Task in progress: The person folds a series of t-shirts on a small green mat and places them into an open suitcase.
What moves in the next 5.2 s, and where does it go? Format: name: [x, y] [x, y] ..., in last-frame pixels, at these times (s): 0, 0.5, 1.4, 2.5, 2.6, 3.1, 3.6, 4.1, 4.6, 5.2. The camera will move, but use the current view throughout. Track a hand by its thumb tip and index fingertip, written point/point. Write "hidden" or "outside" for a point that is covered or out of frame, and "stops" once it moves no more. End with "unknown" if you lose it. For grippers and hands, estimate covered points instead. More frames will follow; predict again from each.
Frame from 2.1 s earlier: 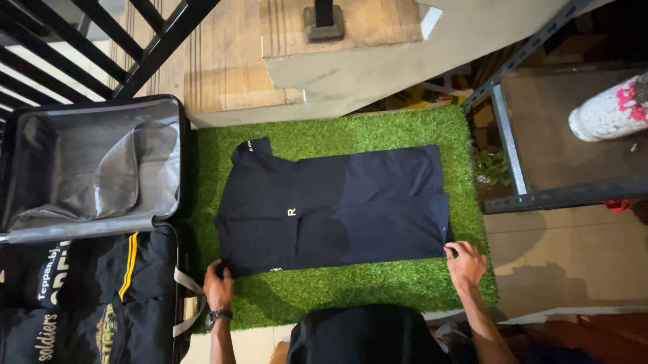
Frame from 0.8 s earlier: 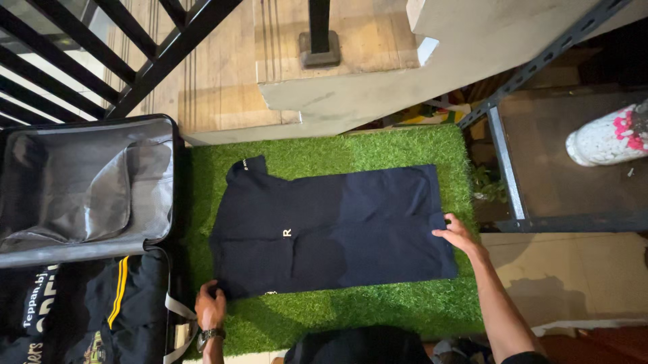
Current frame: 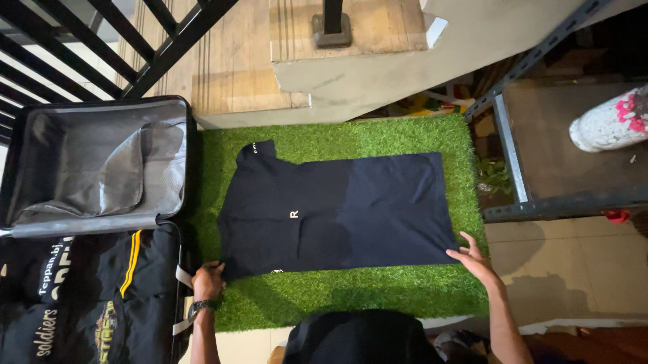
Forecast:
navy t-shirt with QR code print: [336, 213] [336, 215] [336, 216] [329, 214] [330, 213] [333, 218] [333, 217] [332, 238] [339, 245] [337, 244]
left hand: [225, 263]/[220, 260] [216, 266]/[215, 252] [225, 267]/[215, 255] [332, 238]/[331, 224] [313, 229]/[315, 219] [238, 178]/[228, 170] [230, 177]/[219, 186] [218, 234]/[214, 238] [222, 260]/[223, 253] [224, 263]/[225, 252]
right hand: [444, 251]/[463, 228] [450, 253]/[467, 227] [449, 250]/[461, 237] [430, 227]/[444, 214] [434, 220]/[442, 208] [411, 166]/[414, 152] [426, 170]/[427, 168] [443, 226]/[444, 221] [450, 247]/[450, 240] [446, 263]/[439, 254]

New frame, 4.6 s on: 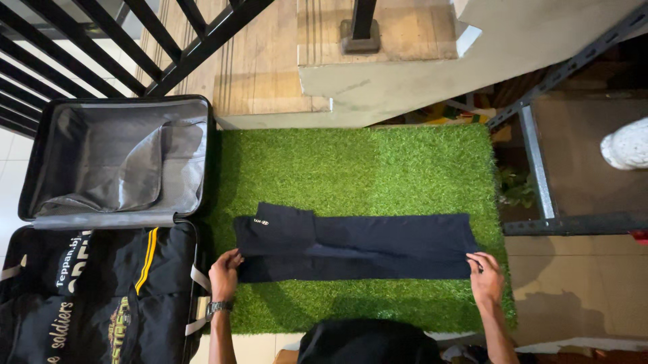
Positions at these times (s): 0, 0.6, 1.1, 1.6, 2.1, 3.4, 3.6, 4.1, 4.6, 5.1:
left hand: [236, 257]/[237, 250] [239, 260]/[240, 250] [247, 236]/[243, 228] [256, 223]/[250, 222] [259, 235]/[258, 242] [289, 264]/[282, 242] [287, 269]/[280, 246] [294, 263]/[288, 243] [280, 264]/[274, 248] [331, 255]/[332, 242]
right hand: [468, 256]/[468, 249] [463, 272]/[456, 263] [331, 241]/[334, 226] [308, 224]/[320, 213] [313, 240]/[317, 239] [289, 264]/[293, 238] [295, 273]/[299, 247] [359, 248]/[367, 227] [452, 241]/[471, 228] [436, 237]/[440, 228]

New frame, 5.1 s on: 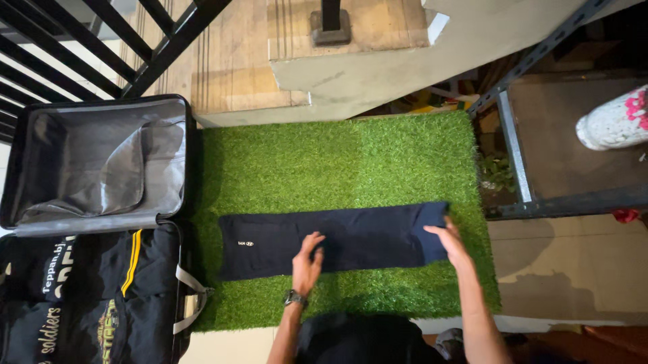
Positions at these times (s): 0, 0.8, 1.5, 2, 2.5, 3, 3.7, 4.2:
navy t-shirt with QR code print: [337, 239] [307, 236] [286, 245] [283, 245] [287, 247] [279, 244] stops
left hand: [320, 249]/[320, 236] [285, 233]/[281, 226] [236, 244]/[232, 239] [233, 240]/[227, 239] [232, 243]/[223, 238] [289, 238]/[288, 220] [255, 241]/[237, 227] [306, 283]/[301, 249]
right hand: [423, 225]/[428, 216] [372, 235]/[368, 230] [345, 240]/[343, 235] [335, 225]/[336, 210] [313, 255]/[321, 230] [303, 239]/[308, 218] [334, 241]/[349, 225] [329, 253]/[329, 249]

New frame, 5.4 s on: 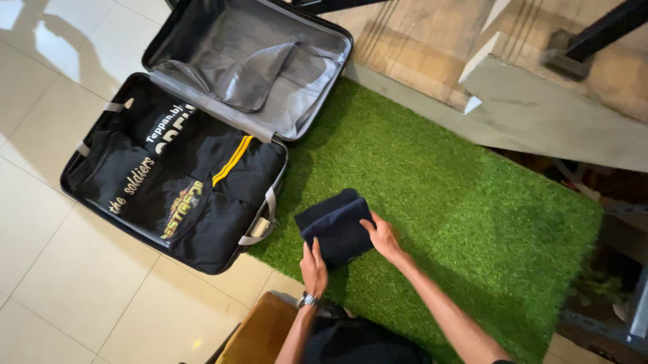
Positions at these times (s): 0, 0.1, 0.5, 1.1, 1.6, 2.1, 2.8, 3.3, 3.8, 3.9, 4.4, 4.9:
navy t-shirt with QR code print: [337, 230] [337, 228] [338, 227] [337, 226] [337, 227] [353, 222] [318, 222] [230, 228] [197, 149] [195, 134] [192, 130] [178, 135]
left hand: [315, 244]/[315, 241] [316, 234]/[314, 235] [313, 225]/[311, 228] [335, 230]/[326, 212] [317, 238]/[303, 233] [351, 237]/[330, 218] [255, 212]/[267, 205] [195, 229]/[208, 221] [158, 155]/[163, 147] [158, 138]/[160, 132] [170, 144]/[174, 144] [162, 146]/[163, 161]
right hand: [361, 220]/[365, 210] [362, 214]/[369, 209] [363, 205]/[371, 205] [341, 223]/[346, 200] [338, 230]/[344, 207] [340, 241]/[350, 221] [338, 211]/[337, 208] [249, 202]/[254, 195] [218, 124]/[226, 123] [210, 108]/[218, 104] [194, 98]/[204, 93] [177, 103]/[193, 97]

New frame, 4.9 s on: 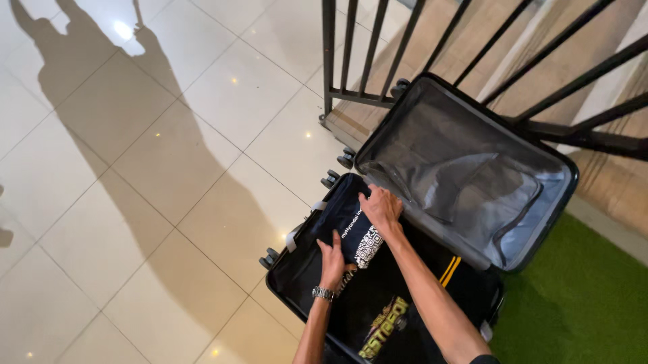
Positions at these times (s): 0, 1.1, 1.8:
navy t-shirt with QR code print: [349, 222] [343, 211] [343, 211]
left hand: [336, 233]/[320, 238] [310, 224]/[311, 203] [305, 231]/[304, 216]
right hand: [360, 193]/[370, 186] [319, 200]/[338, 176] [325, 217]/[351, 193]

